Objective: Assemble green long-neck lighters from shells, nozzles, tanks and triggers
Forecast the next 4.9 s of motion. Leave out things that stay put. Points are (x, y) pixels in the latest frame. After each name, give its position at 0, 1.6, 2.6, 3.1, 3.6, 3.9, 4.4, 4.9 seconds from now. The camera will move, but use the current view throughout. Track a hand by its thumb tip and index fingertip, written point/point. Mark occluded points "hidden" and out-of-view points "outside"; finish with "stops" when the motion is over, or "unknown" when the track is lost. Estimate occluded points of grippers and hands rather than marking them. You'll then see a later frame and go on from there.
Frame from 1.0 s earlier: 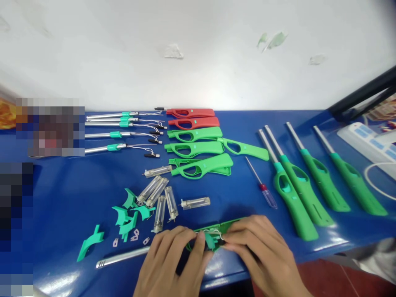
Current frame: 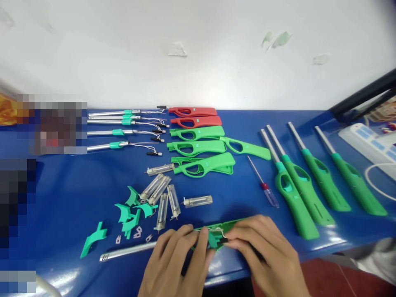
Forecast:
open green lighter shell with metal nozzle: (201, 234) (205, 247) (176, 268) stops
clear gas tank: (198, 200) (198, 200) (197, 204) (210, 202) (200, 219) (193, 230) (187, 237) (181, 242)
small pink plastic lever: (149, 238) (149, 238) hidden hidden hidden hidden hidden (167, 243)
left hand: (199, 254)/(208, 240) (207, 263)/(209, 225) (138, 235)/(150, 233) unknown
right hand: (234, 237)/(227, 240) (234, 166)/(228, 150) (190, 207)/(191, 204) (213, 207)/(206, 200) (195, 224)/(189, 220) (190, 233)/(180, 228) (184, 242)/(174, 234) (185, 243)/(172, 234)

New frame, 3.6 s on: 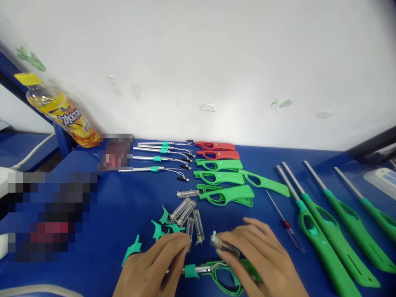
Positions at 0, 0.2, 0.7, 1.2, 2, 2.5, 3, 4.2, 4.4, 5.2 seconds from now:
open green lighter shell with metal nozzle: (222, 272) (222, 272) (222, 272) (222, 272) (235, 268) (236, 267) (238, 266) (236, 266) stops
clear gas tank: (226, 246) (219, 257) (214, 264) (208, 268) (302, 248) (277, 286) (273, 283) (263, 280) (260, 281) (256, 276)
small pink plastic lever: hidden hidden hidden (199, 263) (294, 236) (267, 289) (263, 286) (252, 279) (249, 279) (240, 269)
left hand: (180, 250)/(189, 239) (182, 256)/(197, 245) unknown
right hand: (225, 248)/(219, 243) (219, 258)/(210, 250) (214, 266)/(206, 255) (216, 266)/(202, 255) (294, 252)/(289, 242) (268, 261)/(251, 264) (269, 259)/(254, 267) (262, 257)/(242, 258) (256, 258)/(242, 265) (245, 258)/(239, 267)

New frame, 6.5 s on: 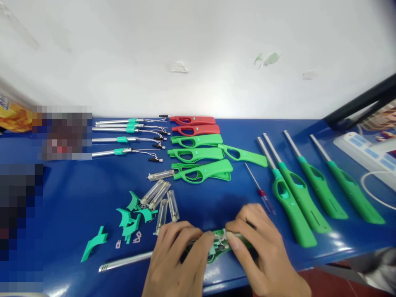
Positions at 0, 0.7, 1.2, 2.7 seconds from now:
left hand: (198, 242)/(213, 237) (197, 247)/(213, 238) (197, 247)/(213, 238) (196, 250)/(212, 242)

